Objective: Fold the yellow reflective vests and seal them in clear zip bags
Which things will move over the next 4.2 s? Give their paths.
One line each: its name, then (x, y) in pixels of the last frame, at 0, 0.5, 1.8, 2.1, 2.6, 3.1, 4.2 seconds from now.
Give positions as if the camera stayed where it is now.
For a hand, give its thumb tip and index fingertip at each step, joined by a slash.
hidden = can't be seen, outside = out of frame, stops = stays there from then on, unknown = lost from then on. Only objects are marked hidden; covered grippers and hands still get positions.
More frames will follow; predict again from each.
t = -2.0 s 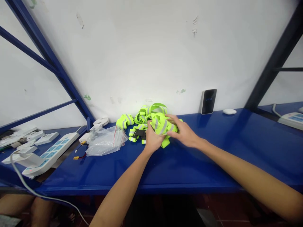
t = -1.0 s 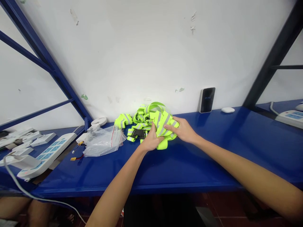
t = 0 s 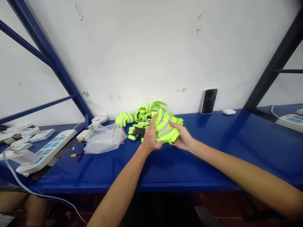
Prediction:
yellow reflective vest: (165, 127) (165, 127) (168, 126) (167, 125) (167, 127) (169, 121) (169, 128)
clear zip bag: (105, 138) (105, 138) (105, 138) (105, 138) (114, 134) (149, 115) (149, 123)
left hand: (166, 138)/(157, 116) (168, 137)/(158, 114) (172, 138)/(169, 120) (137, 131)/(137, 116) (119, 141)/(117, 118) (164, 131)/(159, 114) (170, 135)/(166, 119)
right hand: (168, 122)/(161, 127) (169, 120)/(163, 124) (165, 132)/(163, 120) (167, 128)/(165, 118) (168, 126)/(166, 122) (174, 118)/(173, 116) (170, 125)/(170, 119)

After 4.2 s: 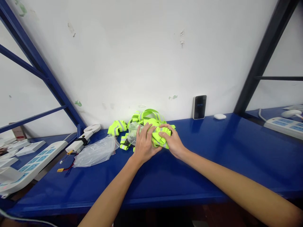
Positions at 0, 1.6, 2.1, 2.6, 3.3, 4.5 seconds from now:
yellow reflective vest: (159, 136) (149, 135) (148, 143) (149, 172) (149, 167) (150, 168)
clear zip bag: (135, 134) (146, 133) (152, 142) (150, 172) (149, 167) (151, 167)
left hand: (161, 144)/(156, 127) (166, 154)/(177, 149) (116, 132)/(123, 128) (156, 142)/(154, 152) (156, 144)/(153, 146) (154, 140)/(153, 143)

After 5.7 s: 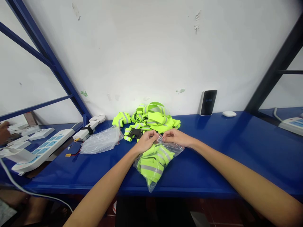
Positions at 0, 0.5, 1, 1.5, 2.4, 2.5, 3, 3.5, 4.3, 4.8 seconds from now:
yellow reflective vest: (153, 163) (153, 162) (153, 163) (152, 166) (162, 171) (162, 170) (162, 170) (161, 169) (166, 166) (169, 164)
clear zip bag: (155, 161) (155, 161) (155, 161) (153, 164) (161, 170) (162, 169) (162, 169) (160, 168) (165, 165) (169, 162)
left hand: (161, 135)/(157, 140) (162, 136)/(158, 139) (162, 136)/(158, 139) (162, 140)/(157, 142) (163, 144)/(158, 147) (163, 144)/(158, 146) (161, 144)/(155, 145) (159, 140)/(155, 144) (162, 141)/(158, 144) (160, 138)/(155, 141)
right hand: (162, 140)/(163, 143) (162, 139)/(162, 143) (162, 139)/(162, 143) (160, 143)/(163, 145) (163, 146)/(166, 148) (163, 144)/(166, 147) (159, 144)/(164, 146) (159, 143)/(164, 146) (165, 142)/(167, 145) (169, 128)/(171, 141)

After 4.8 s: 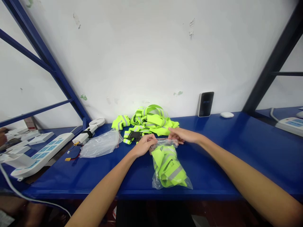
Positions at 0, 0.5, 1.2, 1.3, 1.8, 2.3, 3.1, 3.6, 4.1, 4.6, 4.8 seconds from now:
yellow reflective vest: (168, 166) (169, 166) (168, 169) (168, 169) (169, 168) (169, 168) (169, 168) (174, 151) (189, 115) stops
clear zip bag: (168, 165) (169, 164) (168, 167) (168, 167) (169, 166) (169, 166) (169, 166) (174, 149) (190, 115) stops
left hand: (159, 141)/(154, 144) (159, 141)/(155, 143) (161, 142)/(155, 145) (161, 142)/(155, 144) (160, 142)/(155, 144) (160, 142)/(155, 144) (161, 143)/(154, 146) (156, 134)/(158, 143) (162, 144)/(159, 149) (150, 134)/(149, 126) (146, 136)/(143, 131)
right hand: (167, 131)/(170, 144) (171, 143)/(173, 144) (174, 148)/(175, 146) (173, 147)/(176, 146) (173, 146)/(175, 146) (173, 146)/(176, 145) (168, 145)/(170, 146) (179, 128)/(178, 129) (200, 117)/(200, 115) (178, 122)/(176, 121) (165, 132)/(163, 131)

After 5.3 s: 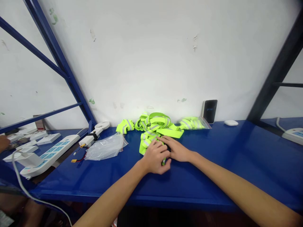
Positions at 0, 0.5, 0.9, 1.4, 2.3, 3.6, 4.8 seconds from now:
yellow reflective vest with black buckle: (153, 141) (162, 143) (165, 140) (160, 135) (155, 140) (154, 143) (142, 141)
left hand: (170, 161)/(167, 161) (154, 142)/(156, 142) (162, 154)/(164, 135) (155, 140)/(152, 126) (149, 134)/(152, 133) (151, 141)/(148, 135) (134, 132)/(137, 132)
right hand: (165, 152)/(157, 137) (171, 136)/(167, 140) (174, 132)/(171, 135) (171, 135)/(169, 122) (150, 143)/(147, 136) (149, 158)/(149, 143) (148, 147)/(143, 140)

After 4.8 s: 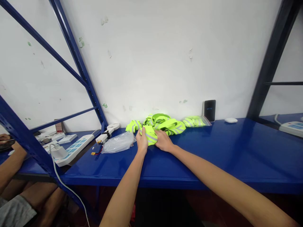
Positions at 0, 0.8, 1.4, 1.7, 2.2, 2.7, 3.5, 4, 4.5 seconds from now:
left hand: (144, 127)/(146, 128) (151, 129)/(153, 132) (155, 130)/(156, 133) (150, 129)/(152, 132) (147, 129)/(152, 130) (146, 129)/(148, 129) (161, 135)/(153, 126) (155, 133)/(154, 128) (149, 130)/(154, 129)
right hand: (155, 141)/(151, 136) (160, 141)/(154, 127) (159, 139)/(153, 127) (157, 140)/(152, 124) (157, 149)/(154, 122) (154, 146)/(153, 125) (156, 141)/(152, 123) (157, 149)/(153, 124) (160, 140)/(156, 123)

